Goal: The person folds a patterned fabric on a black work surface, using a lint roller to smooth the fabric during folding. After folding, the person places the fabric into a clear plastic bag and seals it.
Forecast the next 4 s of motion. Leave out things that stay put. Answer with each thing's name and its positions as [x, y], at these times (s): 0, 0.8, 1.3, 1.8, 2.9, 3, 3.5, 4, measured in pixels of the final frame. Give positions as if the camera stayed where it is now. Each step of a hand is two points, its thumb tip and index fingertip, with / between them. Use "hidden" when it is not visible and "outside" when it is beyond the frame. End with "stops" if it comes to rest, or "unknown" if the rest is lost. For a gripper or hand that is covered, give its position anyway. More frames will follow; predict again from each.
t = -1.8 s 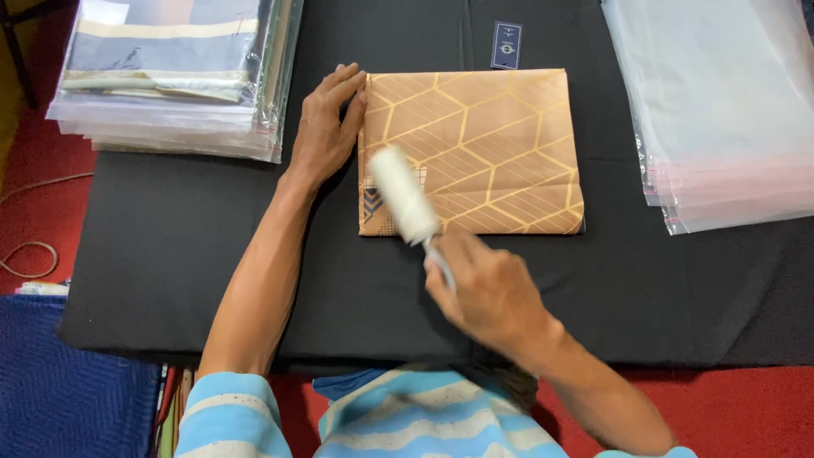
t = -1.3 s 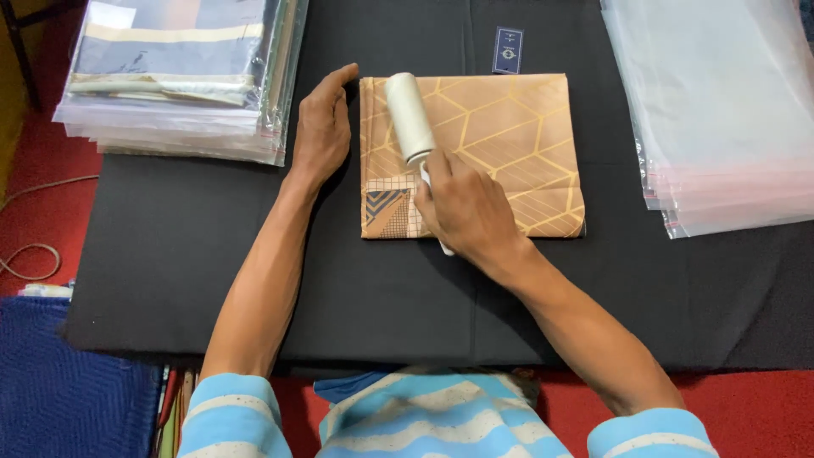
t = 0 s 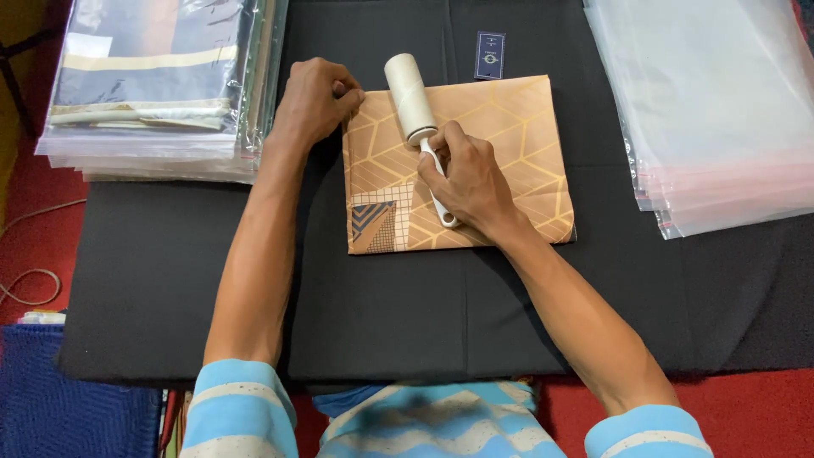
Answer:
white lint roller: [416, 120] [412, 115] [512, 103] [413, 177] [561, 223] [582, 216] [474, 190] [349, 184]
left hand: [358, 92]/[358, 93] [345, 81]/[352, 73] [358, 100]/[359, 84] [356, 101]/[356, 79] [355, 102]/[364, 84] [366, 97]/[357, 76] [375, 110]/[341, 108] [376, 104]/[366, 80]
right hand: [425, 155]/[436, 151] [419, 155]/[423, 144] [514, 144]/[519, 136] [428, 219]/[437, 206] [553, 271]/[569, 266] [572, 263]/[588, 255] [458, 261]/[450, 246] [375, 249]/[366, 223]

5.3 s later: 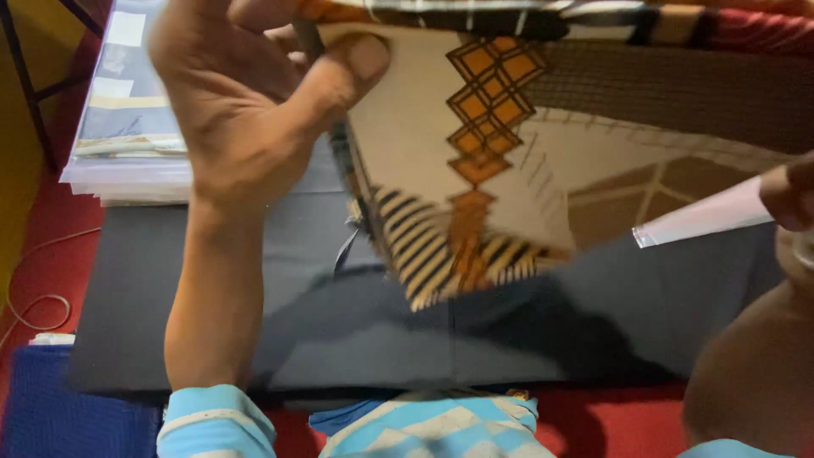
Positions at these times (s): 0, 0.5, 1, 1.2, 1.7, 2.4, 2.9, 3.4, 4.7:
white lint roller: [805, 248] [606, 55] [548, 213] [542, 213] [534, 236] [462, 238] [411, 278] [494, 224] [506, 144]
folded patterned fabric: [534, 140] [443, 190] [442, 184] stops
left hand: [376, 44]/outside [399, 130]/[386, 83] [472, 253]/[481, 247] [474, 279]/[488, 249] [460, 262]/[456, 268] [388, 255]/[381, 223] [378, 260]/[380, 218] [381, 245]/[384, 206] [385, 161]/[388, 132]
right hand: [795, 150]/[783, 166] [570, 101]/[563, 100] [524, 282]/[523, 255] [520, 284]/[523, 267] [516, 287]/[518, 277] [480, 276]/[486, 259] [427, 317]/[440, 309] [489, 269]/[505, 271] [508, 183]/[525, 189]

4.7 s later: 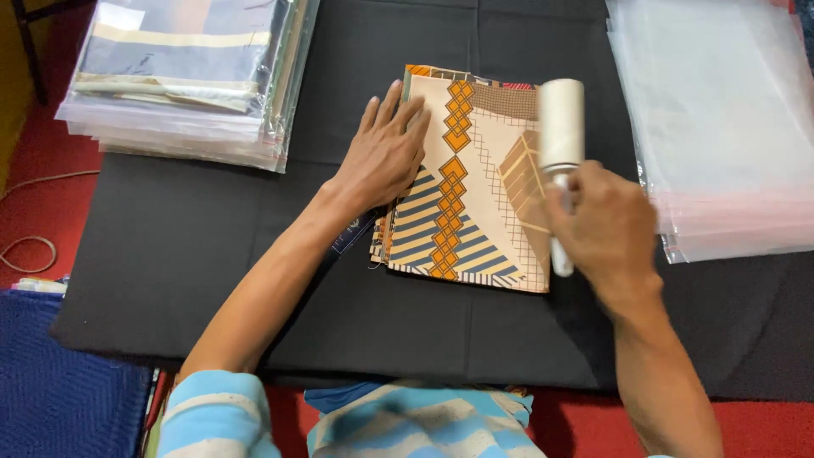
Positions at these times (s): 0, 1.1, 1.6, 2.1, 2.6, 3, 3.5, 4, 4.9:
white lint roller: [561, 148] [570, 126] [461, 161] [512, 148] [494, 220] [466, 268] [506, 258] [480, 212] [572, 135]
left hand: [421, 146]/[428, 114] [421, 99]/[434, 68] [402, 90]/[423, 84] [426, 116]/[428, 96] [422, 112]/[428, 92] [422, 112]/[427, 93] [451, 144]/[447, 94] [443, 136]/[439, 89] [433, 128]/[427, 86]
right hand: [556, 191]/[574, 200] [562, 154]/[580, 160] [484, 188]/[486, 174] [526, 185]/[531, 170] [525, 251]/[525, 232] [501, 294]/[502, 276] [512, 298]/[527, 286] [499, 241]/[518, 246] [564, 160]/[587, 164]

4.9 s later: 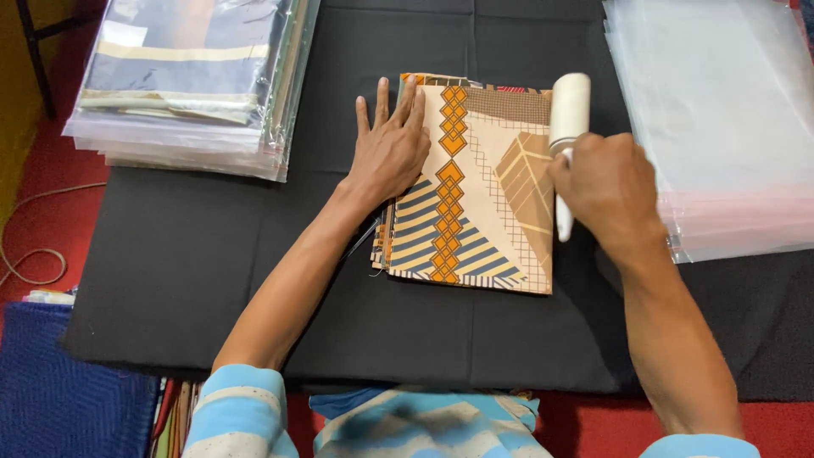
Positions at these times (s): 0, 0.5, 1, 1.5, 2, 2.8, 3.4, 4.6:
white lint roller: [567, 132] [561, 132] [667, 272] [673, 261] stops
clear plastic bag: hidden hidden hidden [725, 119] [725, 119] [627, 98] [505, 83] [504, 62]
left hand: [428, 131]/[421, 89] [436, 132]/[426, 90] [434, 128]/[414, 80] [434, 128]/[412, 81] [433, 117]/[414, 68] [565, 104]/[565, 95] [386, 72]/[391, 74] [445, 98]/[424, 32]
right hand: [559, 157]/[583, 161] [559, 166]/[576, 170] [697, 305]/[692, 289] [741, 218]/[729, 181] [752, 189]/[729, 176] [640, 138]/[642, 110] [738, 193]/[737, 166] [475, 124]/[475, 121]

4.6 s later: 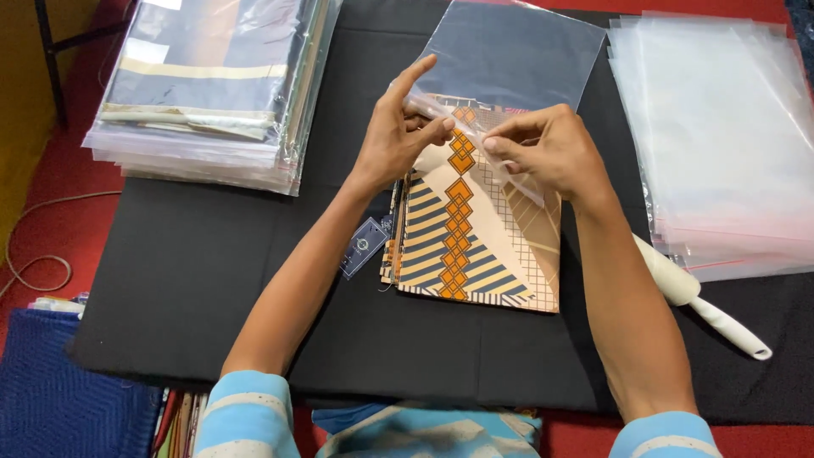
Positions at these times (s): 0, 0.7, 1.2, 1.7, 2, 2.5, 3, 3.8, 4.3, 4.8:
clear plastic bag: [509, 87] [518, 87] [511, 81] [513, 77] [513, 73] [507, 66] [508, 66] [485, 62] [487, 52] [460, 36]
left hand: [453, 119]/[434, 58] [479, 133]/[416, 40] [453, 124]/[433, 80] [468, 129]/[445, 86] [470, 141]/[474, 118] [440, 117]/[424, 105] [425, 101]/[420, 107] [406, 90]/[412, 87] [403, 87]/[417, 75] [402, 80]/[426, 51]
right hand: [482, 144]/[481, 141] [469, 146]/[467, 139] [487, 123]/[485, 114] [480, 140]/[488, 122] [486, 143]/[486, 115] [519, 135]/[506, 105] [498, 126]/[497, 123] [582, 107]/[560, 94] [554, 137]/[586, 141] [547, 153]/[533, 125]

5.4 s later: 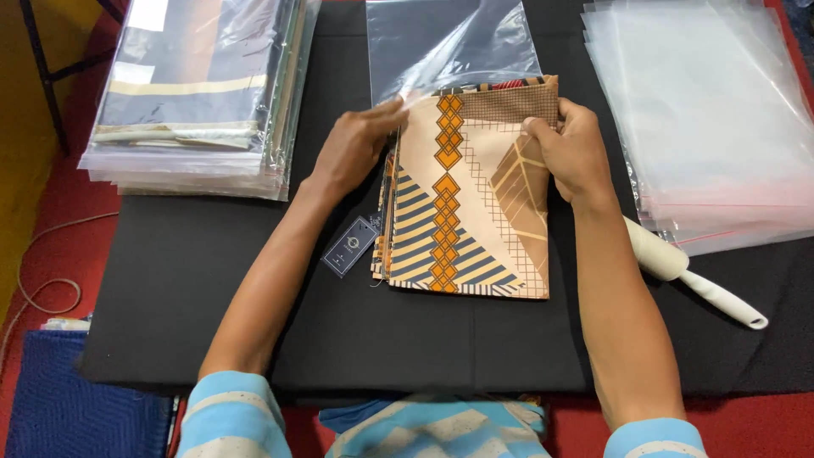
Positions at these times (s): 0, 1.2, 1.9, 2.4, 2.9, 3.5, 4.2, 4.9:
clear plastic bag: [450, 48] [461, 62] [462, 64] [473, 70] [464, 94] [459, 105] [457, 122] [458, 123]
navy blue hang tag: [348, 246] [348, 246] [348, 246] [348, 246] [348, 246] [348, 246] [368, 249] [387, 252]
left hand: [381, 130]/[415, 109] [524, 92]/[512, 91] [374, 132]/[358, 132] [378, 137]/[370, 113] [365, 183]/[364, 153] [358, 202]/[361, 171] [356, 203]/[361, 178] [392, 219]/[396, 212]
right hand: [528, 122]/[529, 108] [533, 102]/[560, 105] [567, 108]/[560, 106] [560, 152]/[561, 139] [558, 193]/[556, 181] [482, 221]/[473, 207] [349, 280]/[347, 276] [399, 304]/[393, 259]

